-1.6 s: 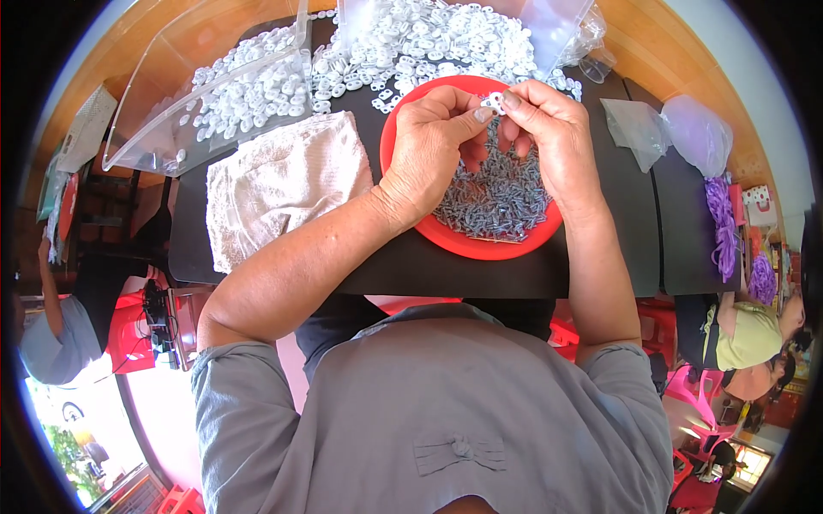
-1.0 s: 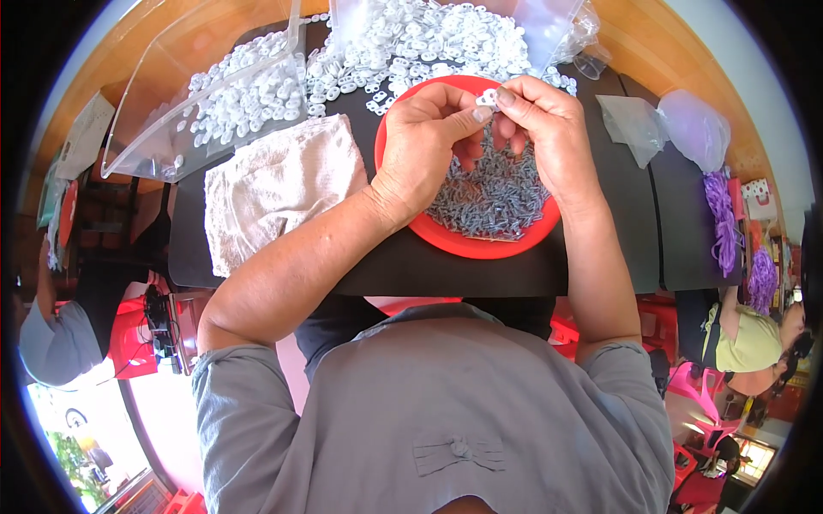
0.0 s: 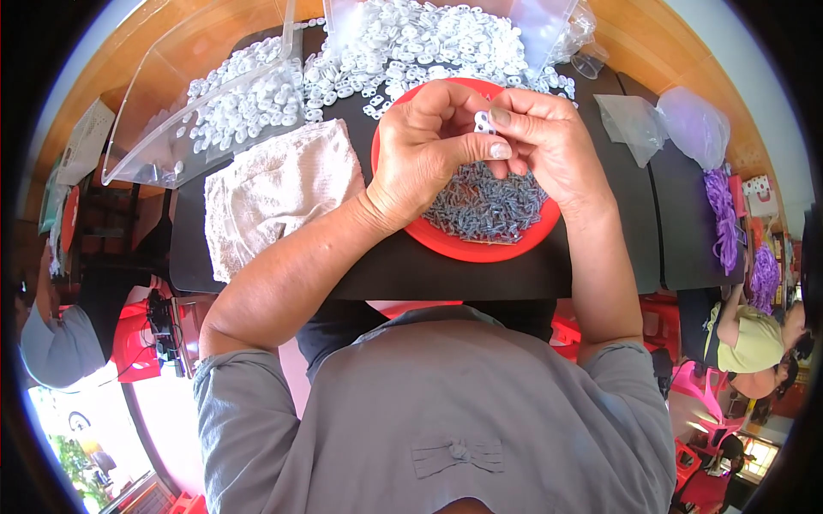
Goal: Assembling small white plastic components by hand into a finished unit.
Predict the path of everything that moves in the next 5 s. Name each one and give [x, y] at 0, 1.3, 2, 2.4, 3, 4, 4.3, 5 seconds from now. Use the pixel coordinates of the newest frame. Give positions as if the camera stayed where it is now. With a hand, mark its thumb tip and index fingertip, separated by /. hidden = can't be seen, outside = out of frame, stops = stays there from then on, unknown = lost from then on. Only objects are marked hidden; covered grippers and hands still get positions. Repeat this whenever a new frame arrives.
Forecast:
small white plastic piece: [484, 122] [476, 110] [481, 100] [475, 109] [479, 99] [569, 133] [569, 132] [579, 135]
left hand: [502, 141]/[489, 117] [500, 129]/[485, 102] [476, 107]/[475, 118] [463, 118]/[468, 126] [469, 108]/[469, 116] [481, 125]/[478, 124] stops
right hand: [497, 108]/[487, 125] [488, 100]/[482, 120] [489, 99]/[482, 109] [484, 107]/[476, 120] [497, 93]/[488, 105] [571, 136]/[577, 133] [569, 136]/[578, 137] [582, 135]/[595, 145]

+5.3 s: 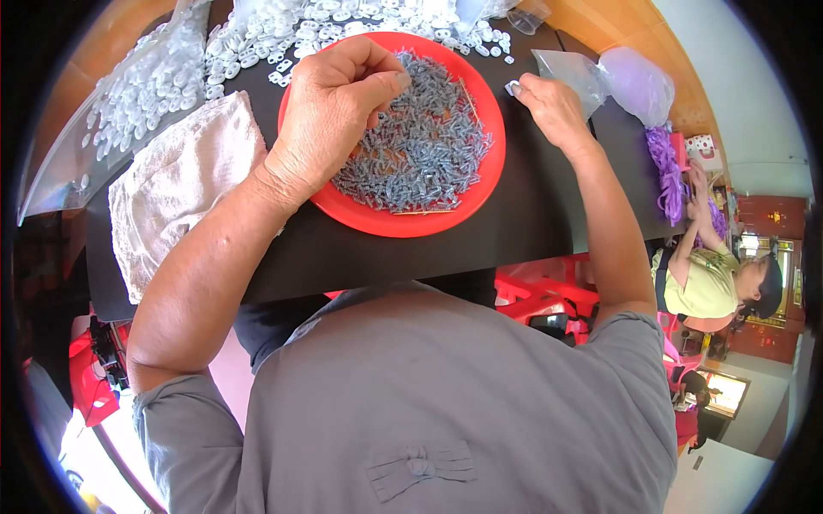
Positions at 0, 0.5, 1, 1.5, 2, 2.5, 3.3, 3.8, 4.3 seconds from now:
small white plastic piece: [512, 87] [512, 84] [450, 83] [417, 62] [411, 60] [422, 66] [418, 68] [499, 70] [505, 82]
left hand: [399, 83]/[397, 86] [405, 87]/[401, 89] [437, 91]/[432, 96] [414, 73]/[406, 85] [401, 74]/[397, 78] [413, 77]/[409, 84] [408, 79]/[405, 86] [408, 80]/[404, 81] [413, 94]/[409, 93]
right hand: [514, 88]/[530, 98] [515, 89]/[531, 96] [460, 94]/[468, 110] [425, 62]/[423, 68] [421, 67]/[416, 64] [441, 63]/[427, 67] [432, 69]/[420, 73] [502, 64]/[510, 68] [508, 81]/[516, 81]

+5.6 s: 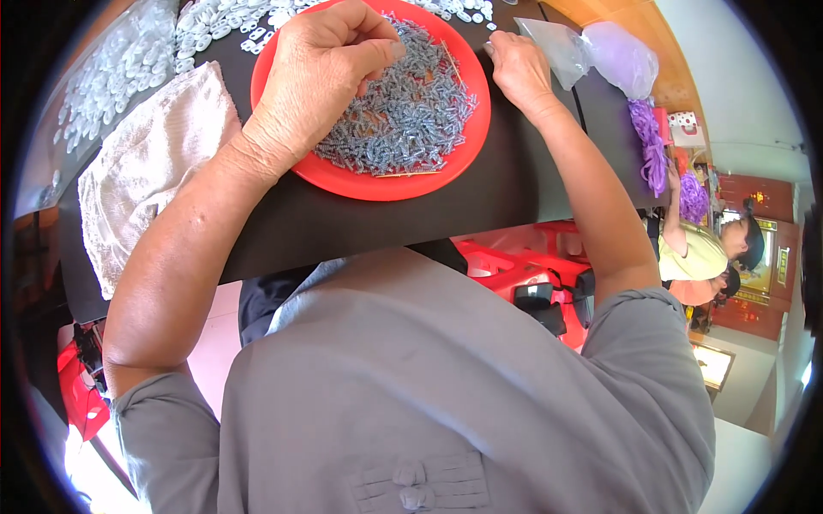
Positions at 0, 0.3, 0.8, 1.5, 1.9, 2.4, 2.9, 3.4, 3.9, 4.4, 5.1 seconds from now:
small white plastic piece: [489, 46] [478, 46] [449, 46] [421, 61] [426, 62] outside hidden hidden hidden hidden hidden
left hand: [393, 50]/[394, 48] [396, 54]/[391, 52] [432, 74]/[430, 45] [436, 87]/[420, 58] [440, 95]/[423, 58] outside unknown
right hand: [489, 48]/[498, 48] [490, 46]/[496, 47] [458, 40]/[457, 63] [444, 53]/[434, 79] [449, 58]/[436, 77] [451, 8]/[433, 29] [444, 2]/[439, 15] [453, 20]/[456, 22] [412, 111]/[409, 89] [410, 71]/[416, 64] [411, 52]/[413, 51]

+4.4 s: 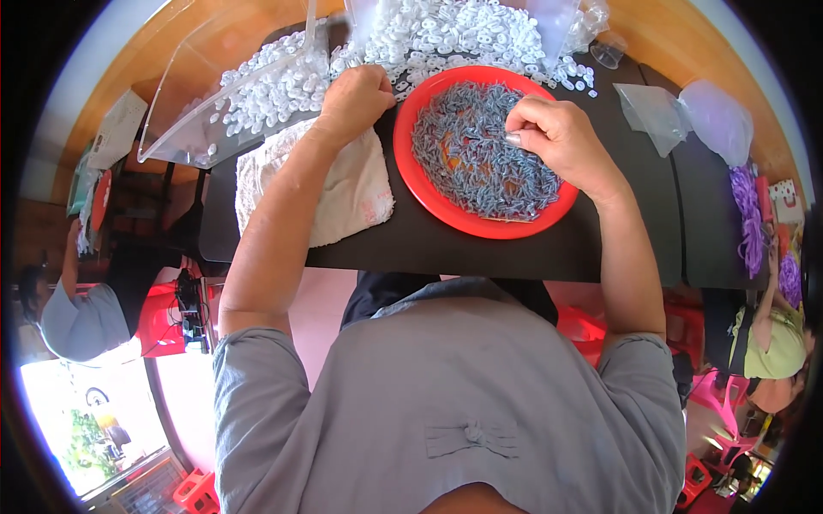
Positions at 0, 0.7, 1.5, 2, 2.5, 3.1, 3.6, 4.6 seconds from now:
small white plastic piece: hidden hidden [498, 89] [511, 98] [524, 106] [527, 110] [527, 116] [499, 87]
left hand: [389, 101]/[383, 94] [421, 69]/[426, 65] [489, 79]/[494, 81] [509, 100]/[509, 103] [512, 120]/[511, 98] [515, 114]/[520, 99] [516, 121]/[517, 106] [499, 89]/[494, 96]
right hand: [518, 135]/[522, 130] [516, 120]/[518, 119] [505, 103]/[503, 100] [528, 101]/[525, 105] [535, 97]/[525, 103] [531, 99]/[522, 115] [531, 97]/[521, 111] [532, 101]/[517, 105]

